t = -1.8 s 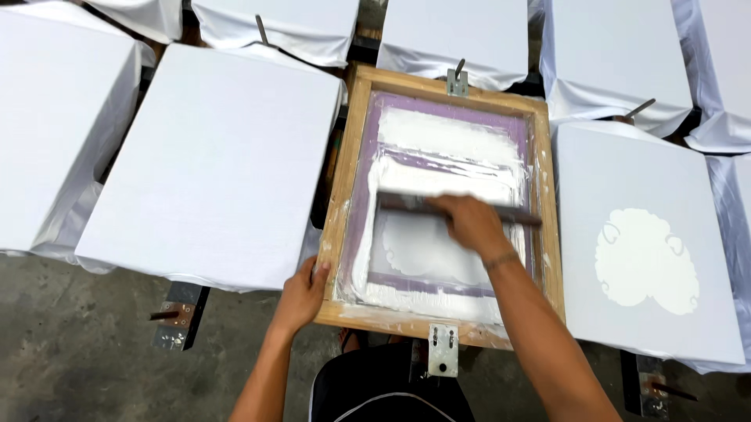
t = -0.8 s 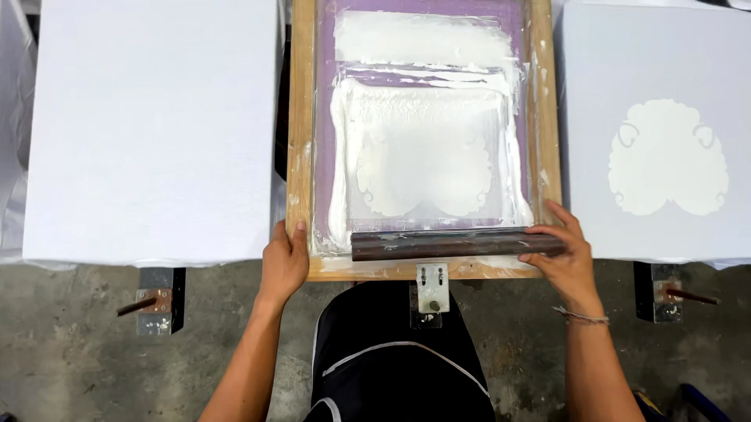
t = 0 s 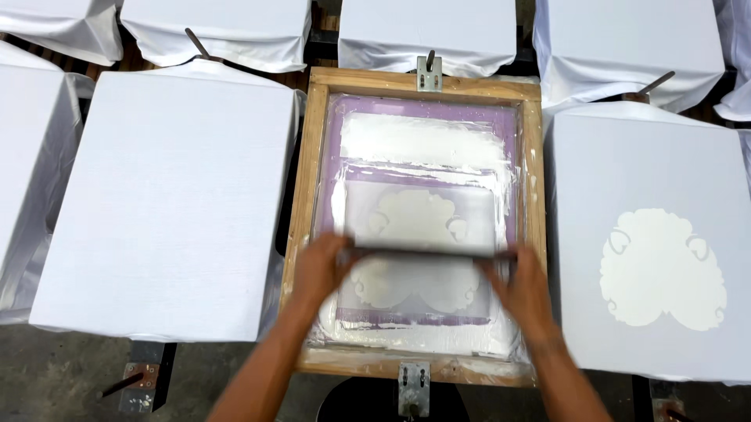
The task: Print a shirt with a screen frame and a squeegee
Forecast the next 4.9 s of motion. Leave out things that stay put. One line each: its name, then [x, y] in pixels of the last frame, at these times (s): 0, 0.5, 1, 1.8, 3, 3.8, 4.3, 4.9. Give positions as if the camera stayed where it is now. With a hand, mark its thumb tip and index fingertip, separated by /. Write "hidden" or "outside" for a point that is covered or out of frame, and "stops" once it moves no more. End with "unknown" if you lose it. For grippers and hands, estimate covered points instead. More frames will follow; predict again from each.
wooden screen printing frame: [422, 220] [422, 220] [422, 220] [411, 244] [394, 239] [402, 237] stops
dark wooden squeegee: [428, 252] [430, 245] [434, 345] [430, 356] [417, 343] [406, 350] stops
left hand: [359, 259]/[355, 247] [365, 244]/[353, 242] [349, 342]/[349, 331] [292, 232]/[292, 254] [393, 281]/[405, 247] [430, 271]/[438, 229] [435, 255]/[437, 220] [417, 291]/[445, 275]
right hand: [478, 269]/[499, 252] [485, 257]/[504, 241] [494, 360]/[507, 345] [514, 383]/[516, 354] [493, 365]/[496, 342] [484, 370]/[493, 343] stops

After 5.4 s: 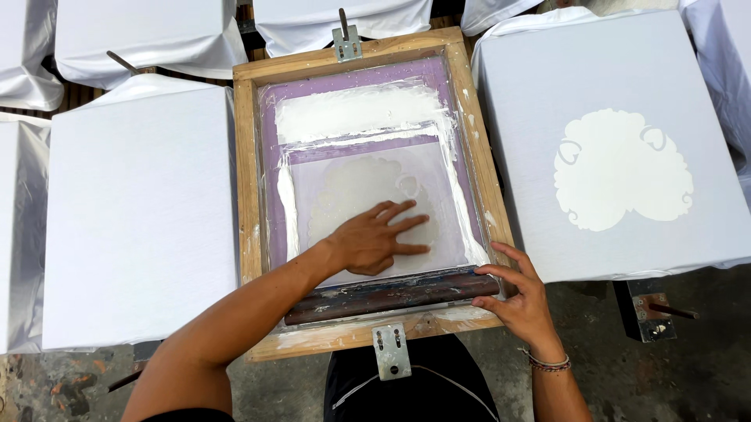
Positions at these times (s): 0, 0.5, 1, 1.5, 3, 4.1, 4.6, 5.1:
wooden screen printing frame: [366, 188] [355, 197] [330, 211] [330, 211] [343, 188] [358, 172] [358, 172] [340, 180]
dark wooden squeegee: [393, 295] [386, 294] [396, 313] [377, 222] [405, 276] [378, 191] [382, 201] [397, 276]
left hand: [387, 256]/[423, 251] [228, 275]/[234, 268] [222, 355]/[224, 352] [254, 376]/[263, 398] [247, 291]/[260, 294] [317, 213]/[310, 203] [315, 220]/[309, 215] [259, 239]/[254, 224]
right hand: [467, 301]/[476, 270] [441, 307]/[437, 278] [391, 323]/[366, 302] [383, 232]/[348, 220] [456, 277]/[470, 249] [429, 190]/[449, 167] [436, 202]/[450, 183] [472, 283]/[469, 263]

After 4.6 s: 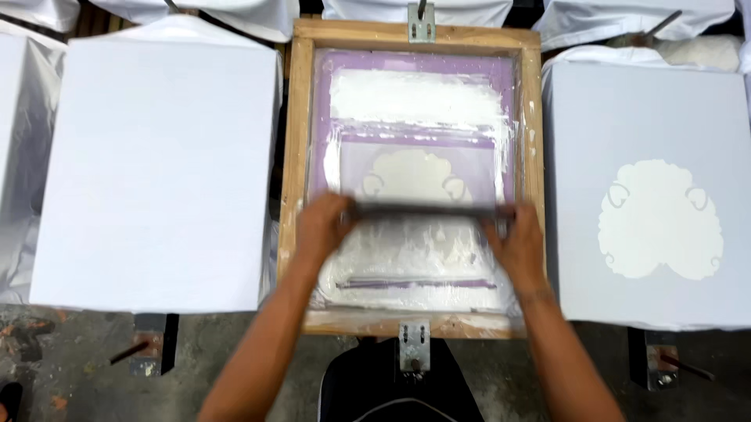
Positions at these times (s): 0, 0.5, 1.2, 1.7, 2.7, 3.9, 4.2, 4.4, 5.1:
wooden screen printing frame: [413, 176] [406, 185] [390, 188] [367, 197] [363, 180] [353, 169] [358, 174] [358, 167] [358, 167]
dark wooden squeegee: [429, 211] [431, 290] [425, 297] [389, 278] [372, 175] [386, 289] [385, 295] [382, 281] [374, 262]
left hand: [355, 216]/[351, 210] [305, 229]/[298, 211] [241, 169]/[244, 200] [244, 179]/[244, 205] [228, 208]/[231, 202] [218, 264]/[227, 262] [224, 271]/[227, 261] [275, 288]/[247, 251] [309, 270]/[298, 255]
right hand: [483, 222]/[503, 207] [512, 313]/[511, 292] [509, 321]/[512, 294] [468, 296]/[470, 280] [373, 183]/[344, 168] [439, 308]/[459, 281] [435, 313]/[454, 285] [435, 297]/[463, 269] [431, 276]/[450, 254]

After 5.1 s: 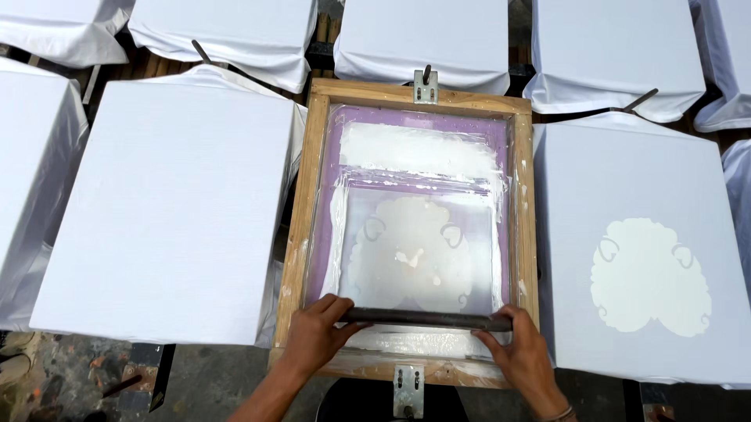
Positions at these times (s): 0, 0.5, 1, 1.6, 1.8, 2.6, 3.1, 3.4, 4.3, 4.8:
wooden screen printing frame: [415, 229] [415, 229] [404, 235] [404, 234] [394, 239] [387, 240] [386, 238] [387, 237] [392, 234] [392, 233]
dark wooden squeegee: [425, 319] [421, 333] [424, 344] [427, 351] [416, 354] [417, 332] [416, 336] [413, 336] [406, 341] [406, 340]
left hand: [362, 324]/[353, 309] [344, 333]/[346, 317] [310, 282]/[308, 274] [282, 214]/[281, 241] [266, 222]/[256, 251] [316, 233]/[306, 205] [377, 284]/[391, 254] [385, 285]/[398, 254] [440, 289]/[452, 264] [440, 288]/[452, 263]
right hand: [478, 334]/[497, 314] [486, 349]/[499, 324] [494, 372]/[499, 347] [508, 382]/[512, 354] [495, 378]/[495, 350] [489, 349]/[488, 330] [488, 352]/[489, 332] [487, 352]/[489, 331] [476, 361]/[487, 333] [477, 359]/[487, 331]

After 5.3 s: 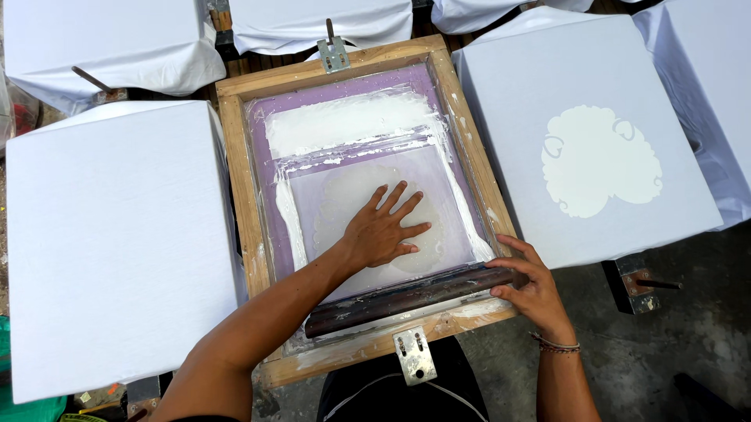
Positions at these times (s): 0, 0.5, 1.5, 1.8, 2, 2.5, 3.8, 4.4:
left hand: [420, 248]/[426, 227] [424, 244]/[426, 212] [389, 197]/[380, 167] [400, 209]/[393, 180] [400, 212]/[394, 186] [410, 217]/[401, 188] [393, 234]/[386, 198] [367, 269]/[395, 250]

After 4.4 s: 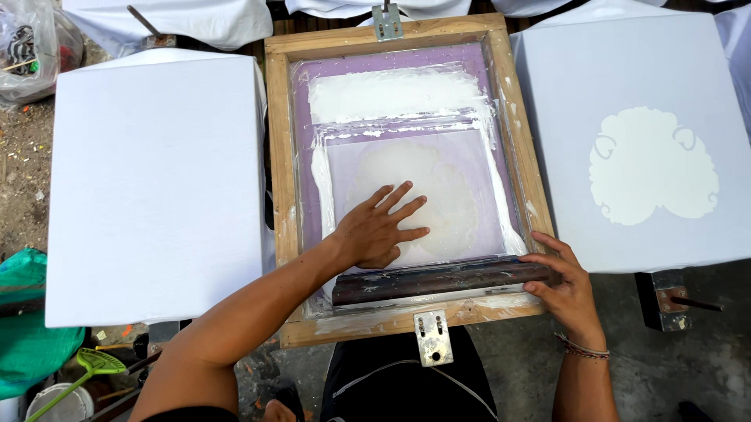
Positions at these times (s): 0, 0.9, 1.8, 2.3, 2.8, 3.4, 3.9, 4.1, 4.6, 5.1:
left hand: [396, 246]/[425, 232] [420, 247]/[445, 234] [423, 220]/[450, 197] [406, 221]/[429, 200] [405, 218]/[426, 195] [414, 203]/[437, 173] [415, 194]/[434, 161] [397, 200]/[418, 167] [386, 205]/[412, 176] [385, 220]/[407, 195]

